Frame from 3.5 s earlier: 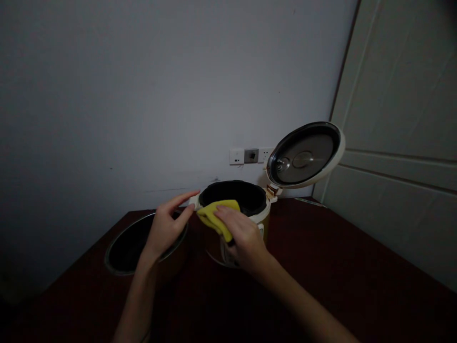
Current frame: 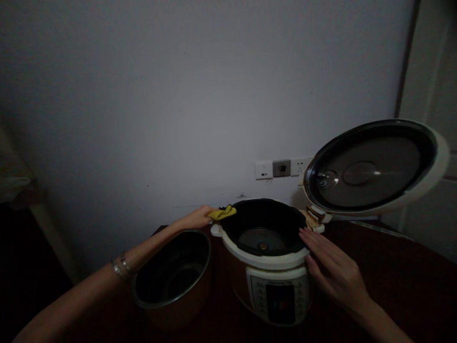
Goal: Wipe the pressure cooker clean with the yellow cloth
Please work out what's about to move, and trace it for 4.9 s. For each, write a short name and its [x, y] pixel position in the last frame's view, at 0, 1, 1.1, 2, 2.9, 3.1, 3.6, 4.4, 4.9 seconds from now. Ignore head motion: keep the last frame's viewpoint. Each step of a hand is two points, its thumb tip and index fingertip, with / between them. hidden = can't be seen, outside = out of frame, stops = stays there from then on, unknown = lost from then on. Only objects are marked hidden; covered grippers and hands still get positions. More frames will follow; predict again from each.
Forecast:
yellow cloth: [223, 212] [214, 227] [213, 230] hidden [198, 210] [209, 209] [217, 224] [212, 211] [215, 225]
left hand: [218, 221]/[221, 226] [205, 235]/[222, 222] [202, 239]/[221, 225] unknown

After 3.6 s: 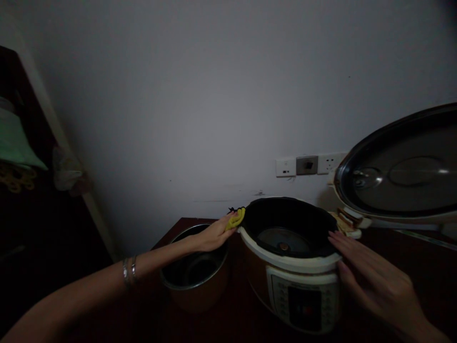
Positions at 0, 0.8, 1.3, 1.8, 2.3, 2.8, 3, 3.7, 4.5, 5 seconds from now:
yellow cloth: [236, 218] [231, 206] [235, 219] [241, 235] [288, 267] outside outside [289, 180] [285, 187] [293, 183]
left hand: [237, 228]/[244, 216] [233, 204]/[236, 212] [236, 228]/[243, 219] [241, 253]/[247, 233] [294, 273]/[284, 266] [399, 316]/[390, 322] [398, 327]/[373, 313] [258, 234]/[245, 210] [259, 238]/[244, 212] [262, 239]/[245, 213]
right hand: [338, 263]/[332, 241] [339, 263]/[330, 240] [340, 263]/[330, 240] [339, 262]/[329, 240] [342, 241]/[328, 227] outside/[334, 309] outside/[337, 314] [287, 183]/[289, 180] [288, 192]/[291, 193] [292, 190]/[294, 185]

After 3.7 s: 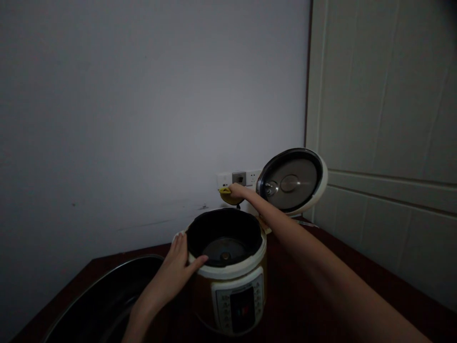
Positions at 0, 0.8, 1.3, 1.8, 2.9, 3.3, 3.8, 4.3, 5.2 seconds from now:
yellow cloth: [228, 194] [225, 201] [231, 196] [223, 203] [228, 199] [247, 194] [248, 204] [243, 209] [241, 213]
right hand: [227, 197]/[228, 195] [228, 206]/[230, 206] [230, 203]/[232, 199] [227, 207]/[225, 208] [232, 201]/[233, 200] [257, 200]/[251, 196] [250, 208]/[252, 206] [250, 213]/[249, 212] [249, 216]/[247, 215]

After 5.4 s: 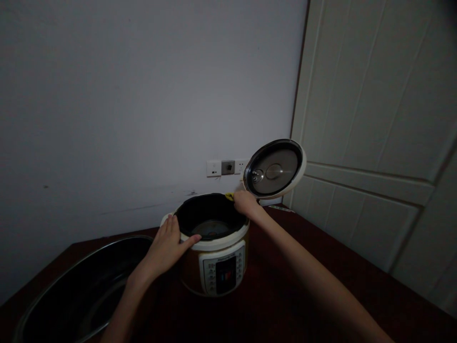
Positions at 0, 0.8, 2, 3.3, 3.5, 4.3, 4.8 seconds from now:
yellow cloth: [230, 197] [229, 179] [243, 183] [234, 201] [251, 210] [249, 219] [227, 247]
right hand: [237, 200]/[236, 200] [238, 184]/[235, 183] [250, 186]/[245, 183] [244, 207]/[240, 205] [259, 215]/[248, 206] [259, 230]/[246, 220] [226, 257]/[223, 242]

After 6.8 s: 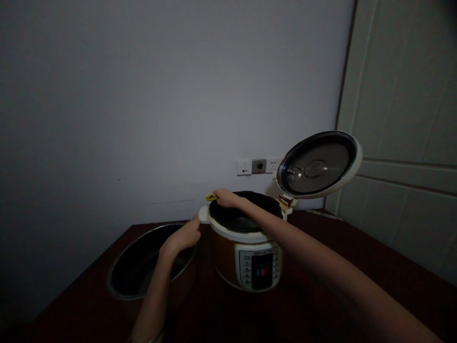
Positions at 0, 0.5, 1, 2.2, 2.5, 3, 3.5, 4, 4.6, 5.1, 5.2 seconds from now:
yellow cloth: [211, 197] [216, 212] [254, 229] [228, 191] [250, 191] [265, 206] [250, 234] [318, 239] [280, 273] [246, 266] [250, 267]
right hand: [219, 199]/[215, 200] [228, 215]/[213, 217] [272, 226]/[245, 232] [236, 196]/[233, 196] [257, 195]/[253, 195] [272, 205]/[268, 203] [266, 247]/[253, 247] [330, 252]/[315, 222] [289, 289]/[273, 265] [245, 276]/[232, 263] [248, 277]/[235, 266]

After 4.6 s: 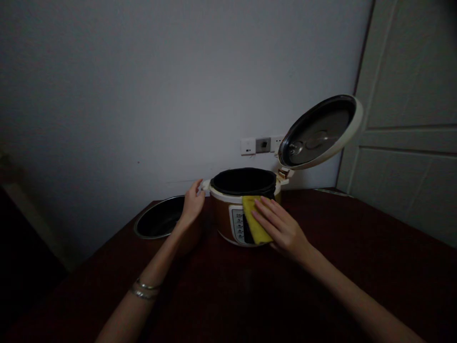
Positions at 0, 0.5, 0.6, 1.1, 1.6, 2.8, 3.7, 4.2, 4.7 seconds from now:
yellow cloth: [257, 219] [234, 219] [237, 219] [271, 214] [238, 217] [241, 220] [297, 215] [284, 220] hidden
left hand: [202, 191]/[203, 179] [206, 194]/[216, 187] [207, 194]/[219, 188] [211, 190]/[220, 190] [212, 190]/[219, 191] stops
right hand: [264, 231]/[251, 212] [232, 226]/[222, 216] [234, 226]/[225, 218] [276, 220]/[265, 213] [234, 221]/[230, 217] [240, 226]/[229, 218] [295, 212]/[293, 198] [279, 215]/[275, 209] unknown

